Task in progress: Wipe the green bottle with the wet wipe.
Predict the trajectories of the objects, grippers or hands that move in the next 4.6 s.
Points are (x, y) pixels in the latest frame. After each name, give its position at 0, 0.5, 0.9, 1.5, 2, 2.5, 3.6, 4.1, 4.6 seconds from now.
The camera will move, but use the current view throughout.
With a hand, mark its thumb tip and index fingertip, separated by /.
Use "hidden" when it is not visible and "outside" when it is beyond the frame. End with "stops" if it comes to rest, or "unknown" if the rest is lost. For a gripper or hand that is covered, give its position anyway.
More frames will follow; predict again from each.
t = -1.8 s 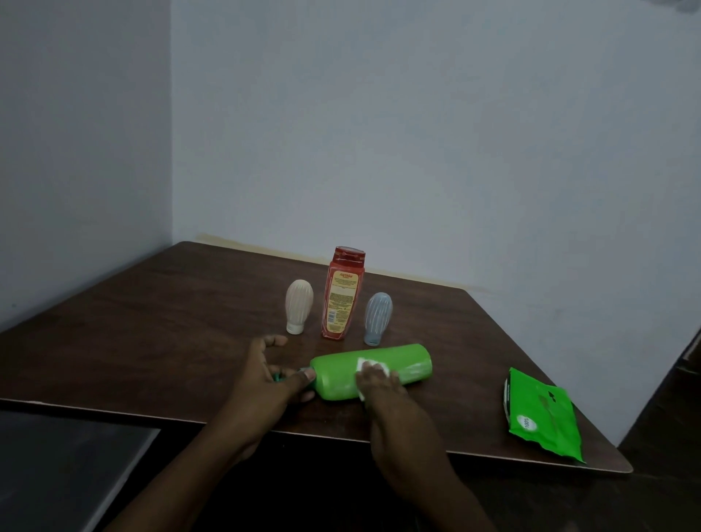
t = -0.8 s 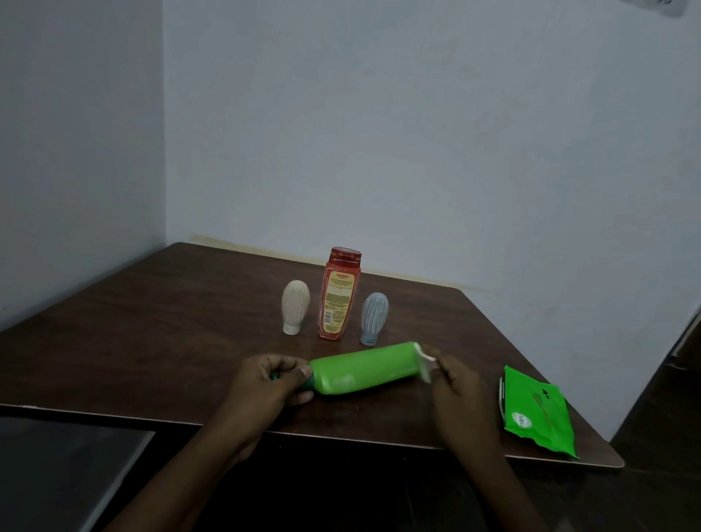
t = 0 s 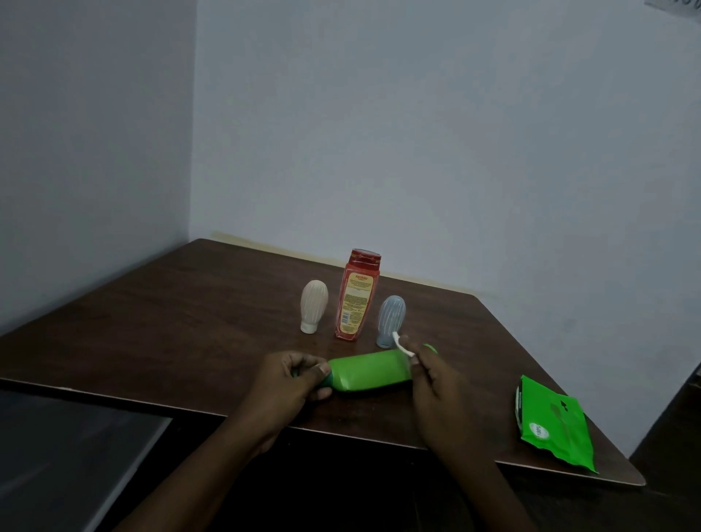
green pump bottle: (375, 370) (376, 369) (383, 372) (376, 376) (384, 372) (378, 378) (385, 379) (387, 370) (388, 382)
white wet wipe: (403, 351) (350, 393) (342, 353) (370, 390) (340, 346) (438, 362) (455, 361) (353, 355) (361, 369)
left hand: (324, 369)/(329, 369) (320, 370)/(326, 369) (325, 373)/(331, 366) (325, 378)/(328, 366) (329, 384)/(301, 326) (331, 384)/(293, 312) (332, 386)/(311, 326) (329, 374)/(305, 327) (325, 373)/(289, 320)
right hand: (414, 359)/(399, 333) (371, 390)/(349, 365) (350, 355)/(339, 352) (395, 385)/(374, 342) (346, 376)/(330, 349) (442, 367)/(431, 357) (456, 356)/(463, 375) (355, 373)/(346, 346) (373, 408)/(355, 384)

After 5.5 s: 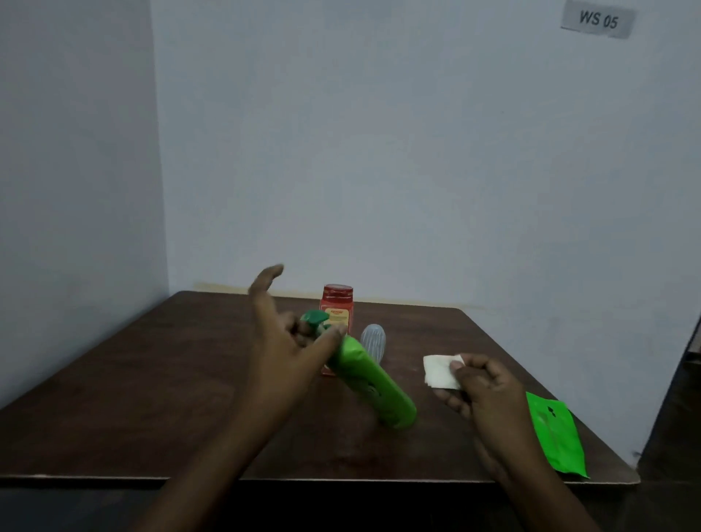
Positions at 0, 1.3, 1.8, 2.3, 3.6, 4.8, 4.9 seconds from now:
green pump bottle: (367, 376) (402, 361) (404, 357) (404, 352) (388, 359) (395, 386) (377, 416)
white wet wipe: (442, 371) (420, 309) (432, 312) (429, 313) (424, 310) (484, 382) (469, 398)
left hand: (343, 328)/(289, 265) (431, 280)/(396, 301) (415, 284)/(412, 290) (418, 282)/(415, 208) (416, 289)/(375, 289) (383, 364)/(410, 367) (358, 389)/(398, 382)
right hand: (453, 368)/(453, 364) (427, 323)/(417, 310) (425, 311)/(418, 309) (419, 318)/(419, 301) (414, 310)/(407, 302) (500, 379)/(490, 364) (486, 391)/(465, 374)

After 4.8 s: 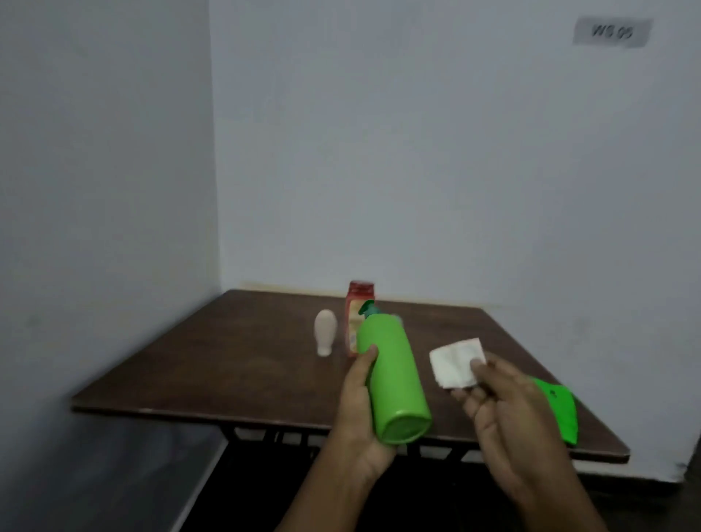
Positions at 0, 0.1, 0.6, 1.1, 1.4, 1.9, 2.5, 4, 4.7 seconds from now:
green pump bottle: (391, 370) (375, 390) (340, 396) (346, 401) (353, 391) (352, 394) (361, 411) (396, 346) (399, 336)
white wet wipe: (457, 363) (438, 371) (347, 422) (360, 399) (362, 419) (369, 416) (375, 402) (462, 388) (404, 274)
left hand: (381, 352)/(404, 356) (360, 368)/(393, 366) (336, 383)/(379, 378) (351, 379)/(390, 376) (346, 374)/(378, 369) (341, 376)/(370, 365) (348, 384)/(391, 381) (426, 388)/(370, 325) (437, 355)/(392, 311)
right hand: (469, 361)/(461, 349) (451, 366)/(435, 353) (377, 461)/(347, 418) (385, 441)/(361, 397) (385, 455)/(362, 413) (394, 451)/(369, 409) (405, 430)/(376, 391) (473, 388)/(467, 384) (421, 273)/(399, 268)

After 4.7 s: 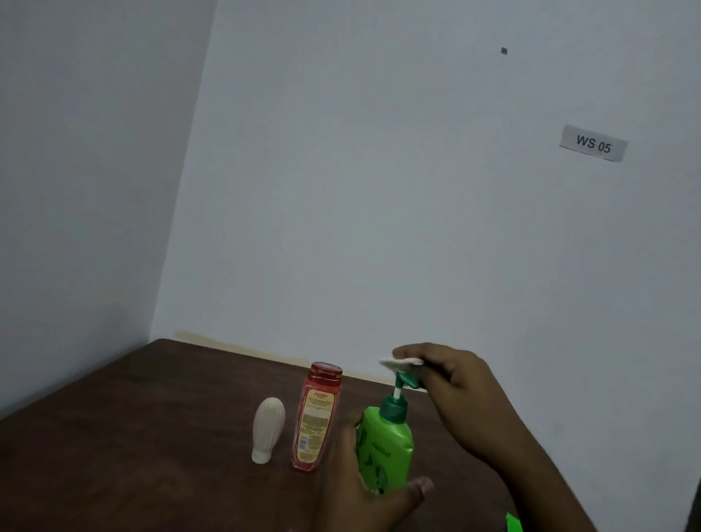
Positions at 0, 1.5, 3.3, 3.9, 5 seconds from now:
green pump bottle: (383, 452) (386, 454) (403, 447) (401, 427) (408, 420)
white wet wipe: (401, 364) (409, 373) outside outside outside
left hand: (437, 496)/(376, 410) (435, 493)/(381, 409) (416, 491)/(395, 437) (397, 482)/(390, 453) (398, 471)/(393, 454)
right hand: (423, 365)/(396, 355) (432, 371)/(395, 370) outside/(450, 528) outside (448, 531)/(439, 531)

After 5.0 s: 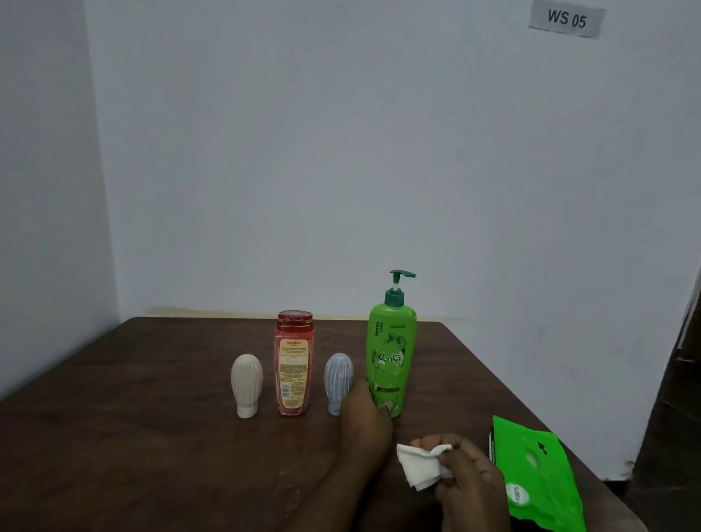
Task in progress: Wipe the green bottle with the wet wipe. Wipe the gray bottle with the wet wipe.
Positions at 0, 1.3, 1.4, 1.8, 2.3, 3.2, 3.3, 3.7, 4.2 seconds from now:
white wet wipe: (423, 464) (428, 444) (427, 448) (389, 445) (289, 479) (349, 473) (340, 472) (297, 494) outside
small gray ribbed bottle: (337, 383) (353, 421) (335, 451) (304, 498) (299, 508) (301, 511) (300, 510) (289, 517) (300, 518)
left hand: (385, 402)/(379, 387) (346, 453)/(327, 455) (331, 480)/(307, 478) (295, 519)/(264, 518) outside/(281, 498) (291, 530)/(284, 493) (290, 530)/(283, 489) (283, 526)/(285, 490) (285, 527)/(282, 487)
right hand: (435, 449)/(423, 452) (437, 441)/(438, 432) (436, 446)/(436, 434) (402, 442)/(384, 423) (318, 521)/(294, 477) (359, 485)/(347, 480) (349, 491)/(334, 469) (317, 523)/(294, 475) outside

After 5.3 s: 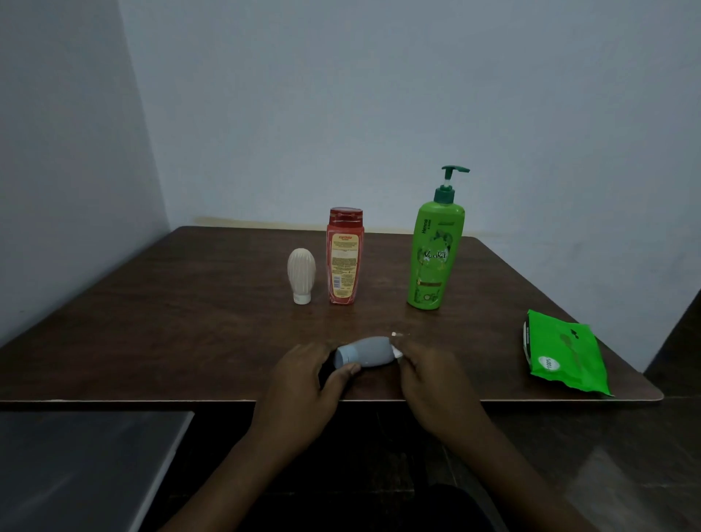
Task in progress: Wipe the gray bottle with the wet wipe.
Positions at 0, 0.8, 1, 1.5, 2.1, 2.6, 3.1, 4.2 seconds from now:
white wet wipe: (396, 347) (410, 339) (389, 333) (376, 334) (376, 333) (358, 338) (381, 344) (362, 327)
small gray ribbed bottle: (369, 352) (366, 353) (367, 353) (362, 352) (360, 347) (355, 348) stops
left hand: (354, 361)/(343, 360) (352, 366)/(344, 351) (353, 372)/(344, 343) (350, 371)/(340, 345) (349, 361)/(344, 333) (341, 360)/(348, 331) (341, 347)/(340, 352) (333, 346)/(335, 329)
right hand: (401, 354)/(390, 330) (421, 353)/(404, 326) (397, 343)/(383, 318) (394, 343)/(373, 318) (389, 344)/(371, 320) (369, 350)/(351, 322) (402, 383)/(376, 348) (387, 365)/(365, 331)

